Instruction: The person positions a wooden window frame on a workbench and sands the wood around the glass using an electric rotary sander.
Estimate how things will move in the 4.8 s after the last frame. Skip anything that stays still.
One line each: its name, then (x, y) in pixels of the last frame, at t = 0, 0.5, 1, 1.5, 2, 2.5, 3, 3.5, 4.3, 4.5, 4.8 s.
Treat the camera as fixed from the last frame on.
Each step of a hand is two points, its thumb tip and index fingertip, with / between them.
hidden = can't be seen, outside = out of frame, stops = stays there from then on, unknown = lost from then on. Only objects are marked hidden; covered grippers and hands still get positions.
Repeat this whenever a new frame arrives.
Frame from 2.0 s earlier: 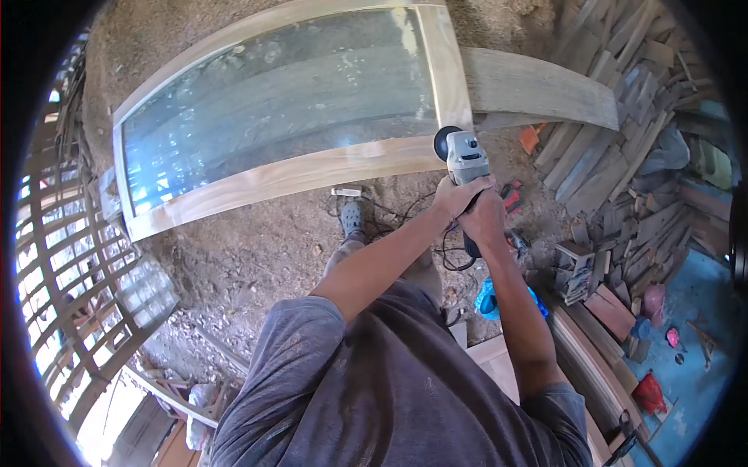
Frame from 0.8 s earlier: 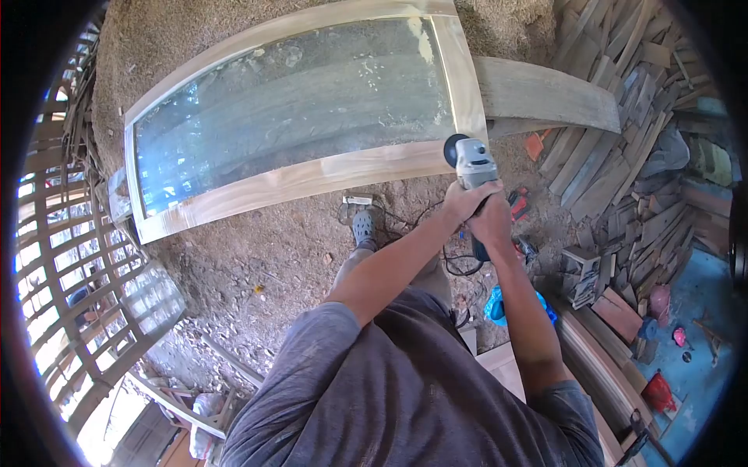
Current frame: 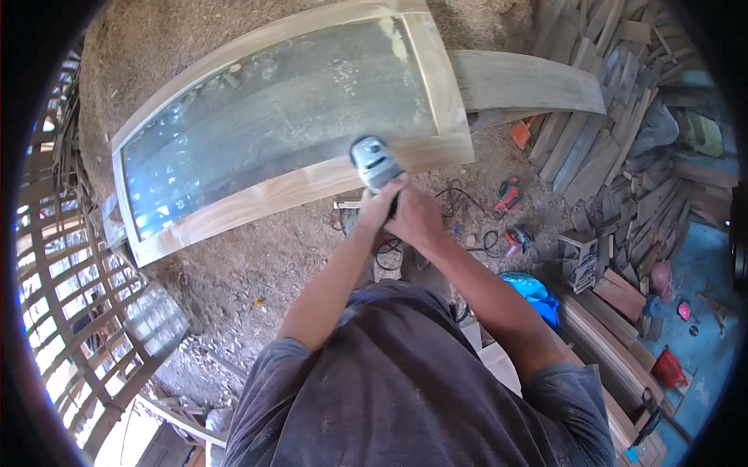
silver and black electric rotary sander: (380, 172) (480, 162) (399, 176) (491, 160) (397, 177) (469, 179) (313, 212) (394, 187) (299, 211) (266, 211) (377, 171)
left hand: (404, 177)/(399, 177) (501, 170)/(491, 172) (424, 181)/(420, 178) (513, 168)/(499, 168) (421, 182)/(419, 180) (489, 189)/(481, 188) (333, 211)/(335, 205) (413, 196)/(409, 194) (316, 212)/(322, 205) (286, 207)/(296, 204) (396, 175)/(397, 177)
right hand: (385, 213)/(395, 200) (469, 192)/(483, 184) (409, 212)/(420, 196) (478, 185)/(490, 177) (398, 216)/(413, 203) (462, 210)/(477, 197) (326, 239)/(334, 228) (383, 222)/(403, 212) (316, 244)/(321, 227) (293, 242)/(298, 230) (377, 205)/(391, 194)

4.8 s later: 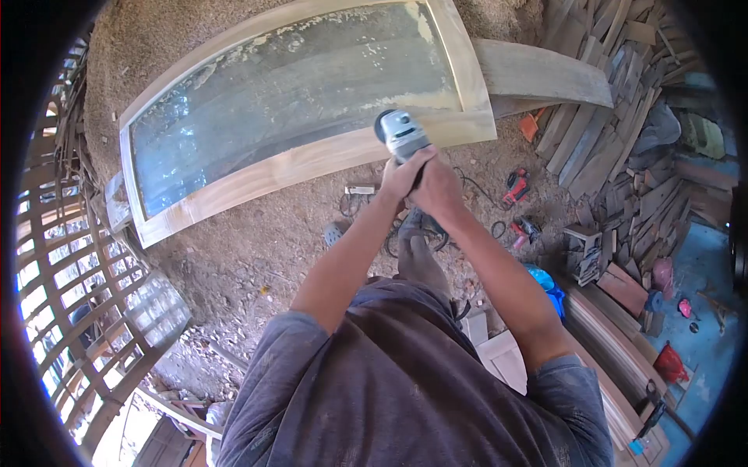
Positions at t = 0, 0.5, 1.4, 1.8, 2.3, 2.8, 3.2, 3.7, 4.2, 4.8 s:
silver and black electric rotary sander: (408, 144) (492, 134) (332, 165) (493, 140) (482, 153) (480, 131) (507, 135) (497, 128) (326, 162) (330, 154)
left hand: (429, 147)/(426, 151) (512, 145)/(500, 144) (351, 165)/(356, 165) (515, 148)/(502, 150) (502, 163)/(489, 163) (502, 136)/(489, 141) (527, 144)/(514, 145) (514, 135)/(501, 138) (345, 163)/(349, 164) (348, 154)/(351, 154)
right hand: (407, 177)/(420, 167) (486, 160)/(498, 156) (352, 197)/(361, 188) (486, 168)/(497, 166) (477, 184)/(489, 169) (479, 162)/(489, 154) (503, 162)/(514, 155) (488, 151)/(503, 143) (326, 195)/(341, 184) (330, 188)/(344, 174)

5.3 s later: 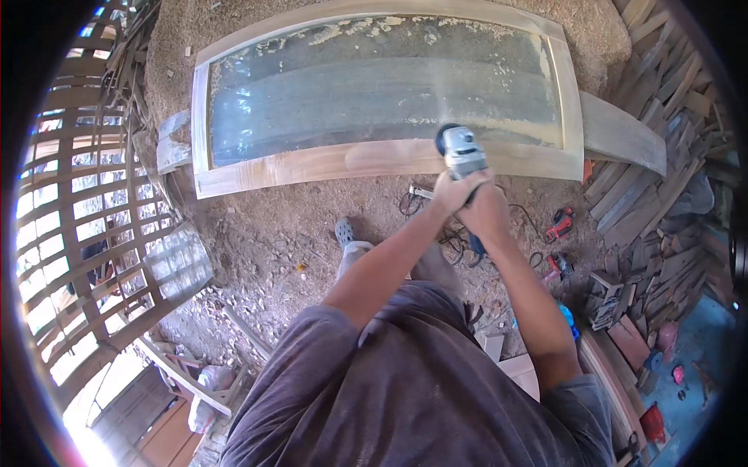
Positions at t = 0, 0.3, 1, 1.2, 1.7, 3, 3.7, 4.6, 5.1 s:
silver and black electric rotary sander: (465, 161) (385, 165) (446, 160) (474, 161) (388, 168) (536, 188) (296, 194) (511, 186) (343, 171)
left hand: (487, 173)/(480, 173) (404, 169)/(403, 170) (468, 172)/(462, 170) (493, 173)/(485, 171) (407, 178)/(408, 175) (549, 205)/(537, 199) (309, 197)/(317, 194) (526, 202)/(510, 197) (356, 177)/(364, 177)
right hand: (457, 196)/(472, 185) (381, 200)/(395, 189) (434, 192)/(454, 178) (455, 194)/(474, 180) (386, 205)/(397, 187) (518, 212)/(537, 205) (305, 228)/(313, 227) (489, 207)/(509, 196) (343, 204)/(357, 197)

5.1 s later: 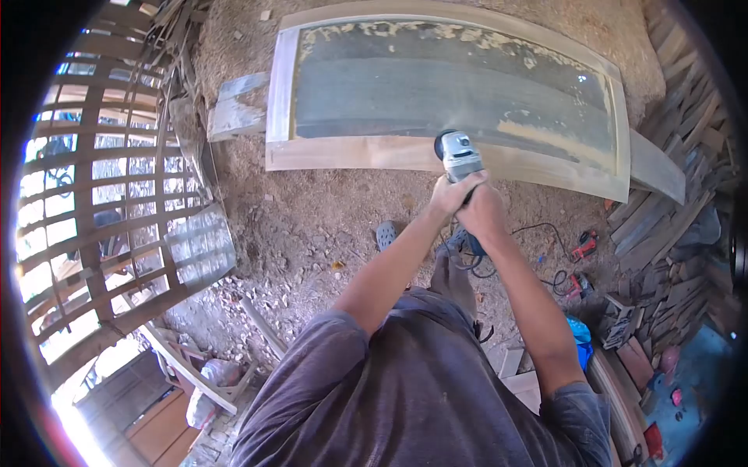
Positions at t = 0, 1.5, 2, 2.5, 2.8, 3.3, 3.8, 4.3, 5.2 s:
silver and black electric rotary sander: (463, 166) (382, 150) (322, 150) (412, 153) (455, 162) (334, 158) (336, 153) (379, 153) (349, 173)
left hand: (484, 173)/(480, 174) (396, 154)/(400, 157) (333, 151)/(342, 156) (429, 161)/(430, 161) (469, 173)/(463, 174) (348, 162)/(354, 163) (348, 154)/(357, 157) (393, 160)/(397, 163) (363, 178)/(368, 180)
right hand: (458, 197)/(469, 193) (372, 178)/(388, 175) (323, 180)/(336, 179) (400, 180)/(418, 176) (435, 184)/(459, 178) (330, 190)/(343, 188) (332, 183)/(346, 188) (368, 184)/(386, 182) (348, 205)/(359, 206)

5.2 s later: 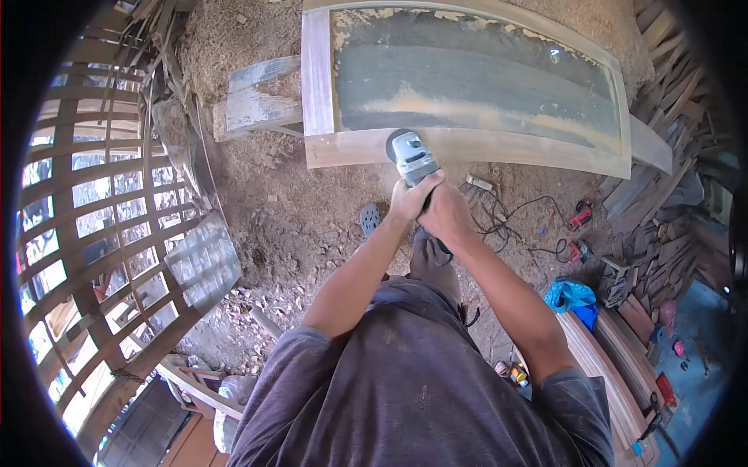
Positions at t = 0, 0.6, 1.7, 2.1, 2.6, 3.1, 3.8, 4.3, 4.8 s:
silver and black electric rotary sander: (417, 167) (411, 166) (405, 172) (420, 174) (478, 175) (467, 155) (434, 147) (481, 148) (524, 163)
left hand: (439, 173)/(436, 174) (433, 170)/(431, 170) (426, 178)/(423, 176) (442, 181)/(439, 180) (498, 186)/(489, 184) (488, 166)/(478, 165) (456, 152)/(447, 150) (499, 159)/(490, 161) (540, 175)/(528, 174)
right hand: (419, 201)/(429, 200) (413, 197)/(425, 195) (406, 205)/(417, 202) (419, 206)/(430, 200) (467, 199)/(484, 194) (461, 183)/(472, 182) (431, 180)/(444, 178) (476, 172)/(487, 172) (511, 184)/(522, 178)

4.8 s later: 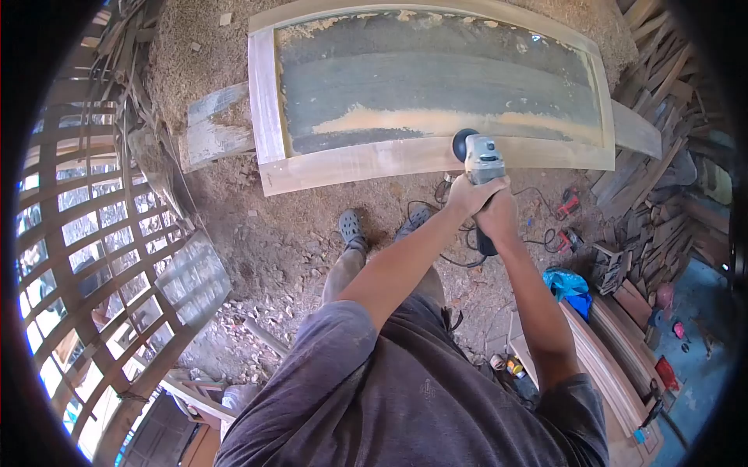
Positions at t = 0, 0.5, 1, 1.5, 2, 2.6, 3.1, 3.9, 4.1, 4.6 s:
silver and black electric rotary sander: (485, 169) (356, 182) (374, 188) (478, 191) (324, 196) (478, 164) (364, 172) (286, 166) (275, 173) (275, 152)
left hand: (503, 181)/(492, 179) (376, 187)/(379, 183) (394, 194)/(393, 190) (494, 203)/(485, 198) (344, 196)/(346, 191) (496, 177)/(484, 172) (383, 174)/(384, 170) (294, 162)/(304, 159) (282, 165)/(291, 161) (277, 144)/(292, 144)
right hand: (470, 194)/(484, 185) (367, 215)/(376, 214) (378, 221)/(391, 217) (461, 216)/(476, 206) (345, 229)/(353, 221) (464, 190)/(478, 181) (370, 201)/(381, 185) (300, 191)/(313, 175) (293, 190)/(307, 177) (292, 173)/(304, 153)

